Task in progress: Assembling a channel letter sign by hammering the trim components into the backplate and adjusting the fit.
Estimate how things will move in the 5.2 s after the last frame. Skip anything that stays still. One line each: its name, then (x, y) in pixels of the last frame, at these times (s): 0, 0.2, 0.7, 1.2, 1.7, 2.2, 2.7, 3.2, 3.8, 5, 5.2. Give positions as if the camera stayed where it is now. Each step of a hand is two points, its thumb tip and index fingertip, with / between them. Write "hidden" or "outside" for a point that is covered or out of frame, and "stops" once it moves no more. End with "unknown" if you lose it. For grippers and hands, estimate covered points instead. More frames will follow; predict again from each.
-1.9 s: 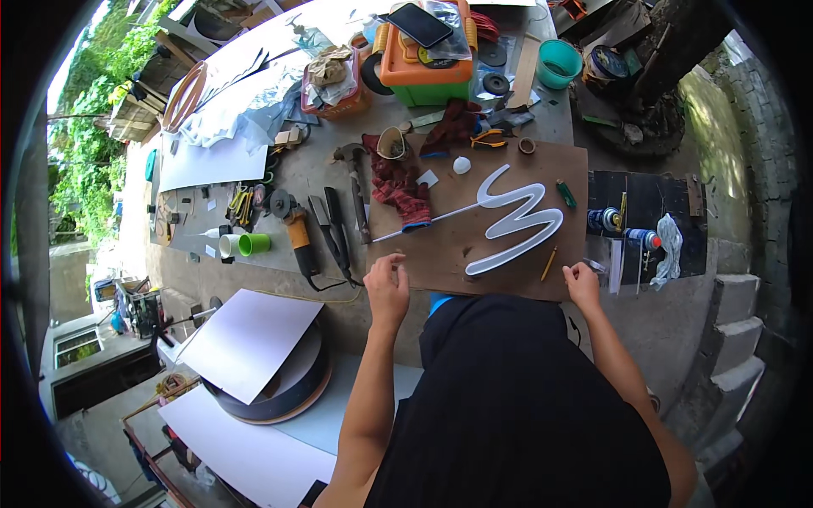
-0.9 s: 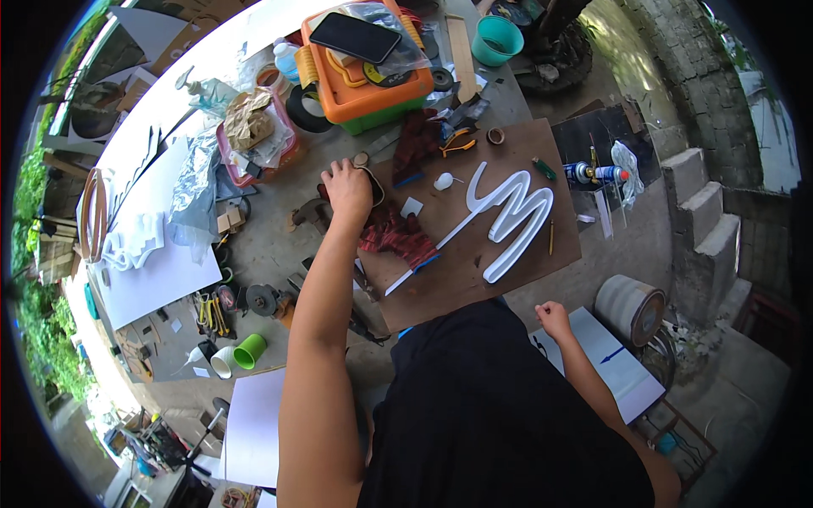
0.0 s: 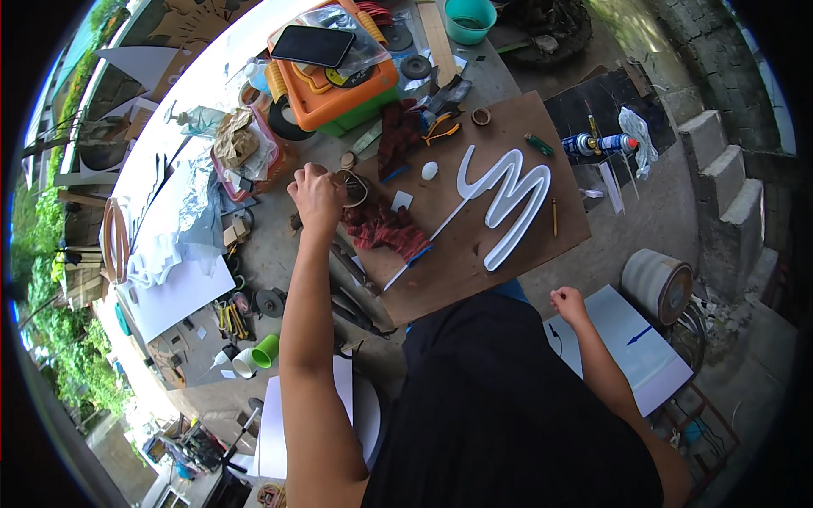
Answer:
rusty claw hammer: (340, 251) (340, 251) (340, 251) (340, 251) (340, 251) (340, 251) (340, 251) (340, 251) (323, 244) (551, 191) (542, 188)
bunch of small nails: (343, 185) (342, 184) (402, 217) (421, 219) (417, 207) stops
small metal nail: hidden hidden hidden hidden (407, 223) (454, 260) (408, 269) (362, 296) (365, 315) (482, 180) (481, 181)
left hand: (340, 188)/(335, 183) (340, 188)/(333, 185) (397, 225)/(391, 221) (415, 222)/(408, 220) (402, 225)/(398, 224) (446, 269)/(437, 272) (403, 266)/(398, 270) (362, 300)/(361, 294) (362, 319)/(359, 316) (475, 183)/(477, 179) (474, 184)/(477, 180)
right hand: (550, 292)/(551, 300) (548, 286)/(549, 294) (542, 281)/(545, 289) (543, 290)/(546, 298) (533, 279)/(537, 285) (471, 270)/(469, 255) (464, 273)/(463, 263) (377, 275)/(374, 262) (337, 260)/(340, 246) (550, 229)/(559, 214) (543, 227)/(551, 211)

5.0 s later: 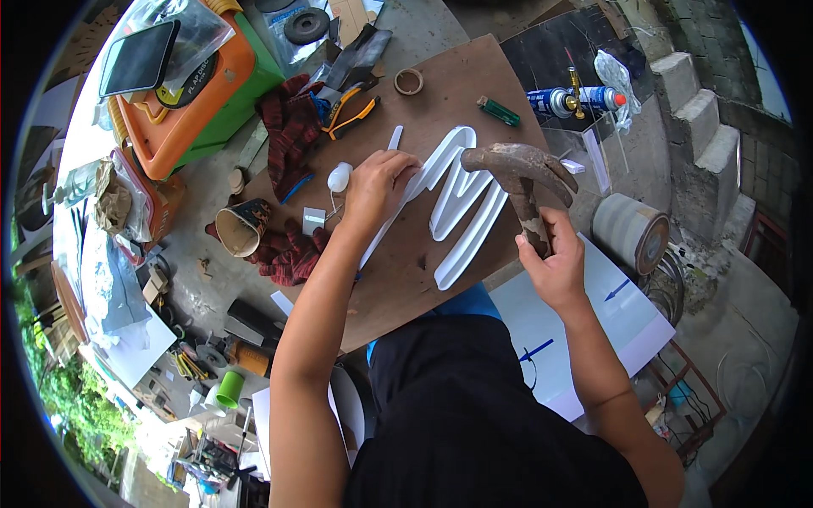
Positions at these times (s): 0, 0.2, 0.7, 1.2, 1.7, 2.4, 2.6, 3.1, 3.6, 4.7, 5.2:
rusty claw hammer: (523, 193) (510, 190) (487, 186) (473, 184) (457, 187) (454, 186) (451, 188) (451, 187) (453, 183) (454, 186) (496, 180)
left hand: (412, 171)/(414, 164) (411, 174)/(413, 167) (408, 176)/(411, 170) (413, 177)/(412, 172) (411, 175)/(415, 164) (416, 172)/(415, 164) (414, 173)/(413, 165) (413, 172)/(413, 164) (414, 174)/(414, 164) (414, 172)/(415, 162) (376, 227)/(376, 216)
right hand: (521, 237)/(533, 215) (511, 236)/(521, 212) (498, 222)/(507, 199) (493, 215)/(498, 185) (487, 213)/(482, 179) (490, 208)/(482, 177) (486, 208)/(478, 177) (487, 208)/(479, 177) (489, 208)/(483, 175) (490, 212)/(483, 179) (517, 214)/(519, 182)

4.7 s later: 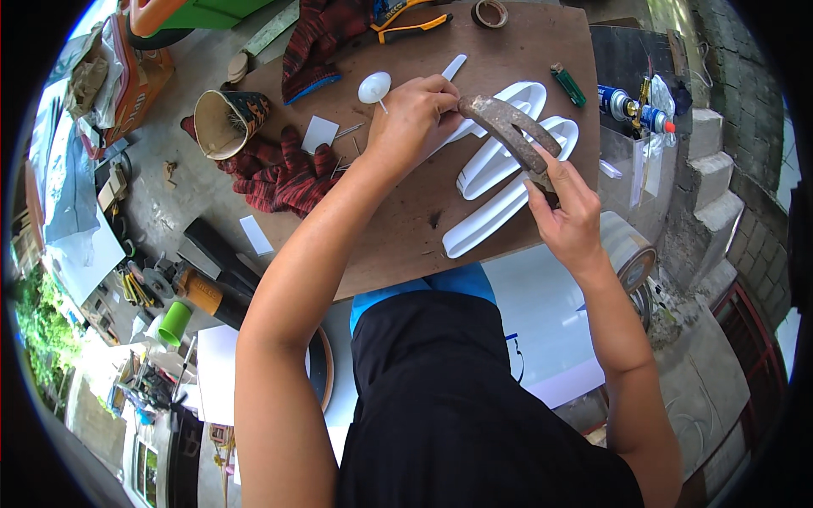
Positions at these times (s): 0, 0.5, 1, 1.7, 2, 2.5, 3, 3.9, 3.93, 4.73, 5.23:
rusty claw hammer: (518, 140) (570, 150) (571, 155) (579, 154) (578, 155) (570, 149) (533, 148) (508, 152) (505, 152) (496, 153) (539, 140)
small metal nail: hidden hidden hidden hidden (334, 161) (452, 119) stops
left hand: (453, 114)/(458, 104) (395, 163)/(401, 148) (349, 166)/(341, 154) (330, 168)/(322, 161) (325, 172)/(321, 160) (433, 134)/(443, 124) (433, 125)/(439, 119) (436, 125)/(439, 119) (436, 125)/(439, 119) (437, 127)/(445, 113) (439, 125)/(440, 110)
right hand: (531, 185)/(538, 146) (563, 196)/(578, 164) (563, 205)/(580, 170) (568, 204)/(588, 171) (567, 202)/(585, 171) (562, 201)/(583, 166) (536, 198)/(548, 155) (522, 194)/(531, 152) (521, 193)/(529, 151) (519, 190)/(521, 150) (539, 187)/(551, 152)

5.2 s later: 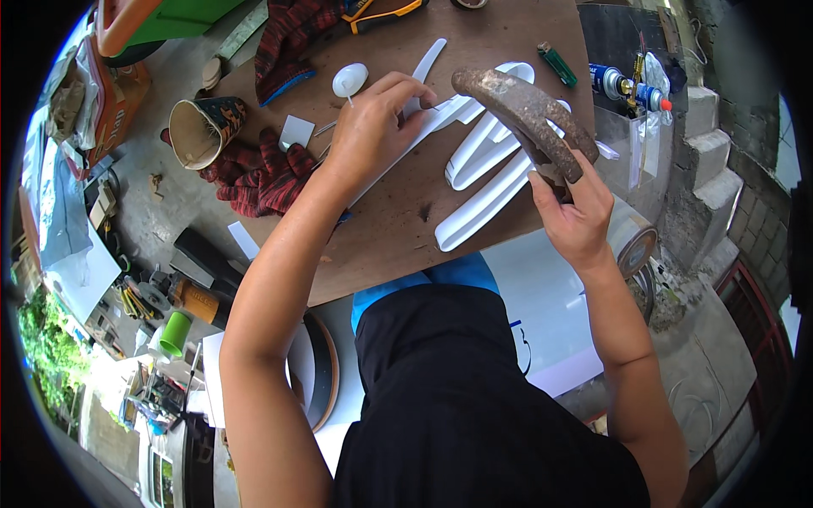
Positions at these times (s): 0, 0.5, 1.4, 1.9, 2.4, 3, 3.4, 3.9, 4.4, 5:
rusty claw hammer: (533, 124) (496, 136) (550, 122) (553, 132) (560, 128) (556, 132) (554, 135) (547, 133) (537, 134) (509, 134)
small metal nail: hidden hidden hidden hidden (348, 162) (384, 124) (386, 138) (406, 128) (429, 109) (430, 109)
left hand: (427, 114)/(427, 98) (428, 112)/(426, 105) (430, 114)/(447, 98) (397, 140)/(402, 117) (336, 174)/(326, 168) (371, 139)/(378, 118) (370, 139)/(368, 131) (389, 136)/(395, 125) (414, 105)/(419, 101) (416, 114)/(421, 107)
right hand: (536, 174)/(546, 137) (516, 179)/(521, 138) (548, 171)/(562, 133) (549, 179)/(564, 140) (556, 178)/(575, 142) (554, 182)/(573, 144) (551, 184)/(568, 147) (547, 185)/(561, 147) (541, 184)/(553, 143) (520, 186)/(533, 143)

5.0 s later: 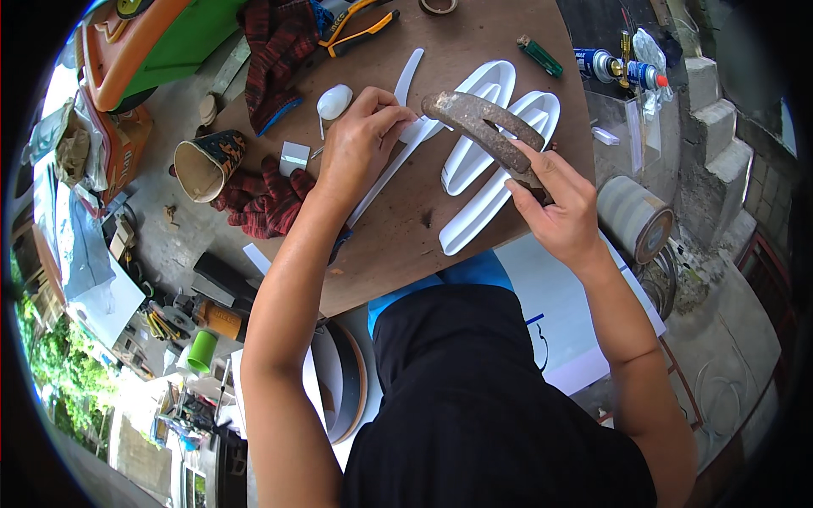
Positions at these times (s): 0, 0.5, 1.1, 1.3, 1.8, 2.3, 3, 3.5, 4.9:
rusty claw hammer: (495, 135) (488, 134) (477, 143) (473, 144) (464, 149) (502, 131) (461, 151) (499, 145) (509, 140)
left hand: (405, 125)/(408, 117) (406, 125)/(408, 117) (409, 124)/(408, 118) (409, 124)/(409, 118) (406, 126)/(407, 118) (406, 126)/(405, 114) (404, 132)/(406, 115) (374, 153)/(367, 139) (401, 117)/(412, 112)
right hand: (513, 184)/(519, 140) (509, 182)/(514, 139) (504, 183)/(504, 140) (501, 184)/(499, 141) (497, 183)/(490, 142) (512, 181)/(521, 141) (493, 184)/(488, 141) (515, 189)/(519, 149) (524, 187)/(527, 148)

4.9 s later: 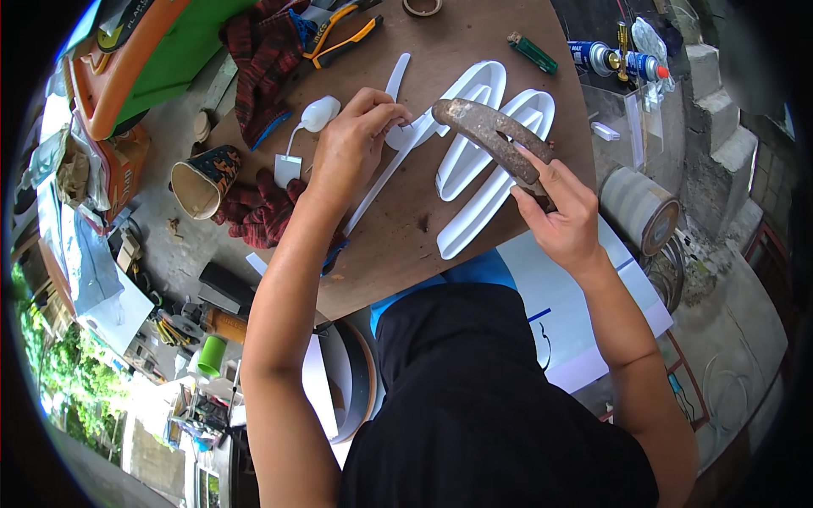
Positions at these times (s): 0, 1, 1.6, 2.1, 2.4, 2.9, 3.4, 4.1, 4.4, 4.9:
rusty claw hammer: (503, 142) (467, 148) (471, 149) (485, 137) (512, 140) (509, 144) (519, 146) (497, 139) (472, 135) (463, 136)
small metal nail: hidden hidden hidden hidden hidden (320, 164) (409, 122) (409, 122) (402, 112) (401, 108)
left hand: (393, 122)/(404, 117) (387, 122)/(399, 113) (386, 125)/(401, 113) (390, 123)/(401, 107) (346, 170)/(342, 151) (316, 170)/(305, 164) (393, 121)/(400, 114) (380, 117)/(399, 111) stops
right hand: (520, 190)/(522, 150) (496, 184)/(491, 139) (496, 185)/(488, 142) (507, 186)/(508, 144) (526, 190)/(529, 147) (527, 190)/(532, 149) (534, 195)/(542, 154) (517, 187)/(523, 144) (501, 180)/(498, 136) (497, 177)/(491, 133)

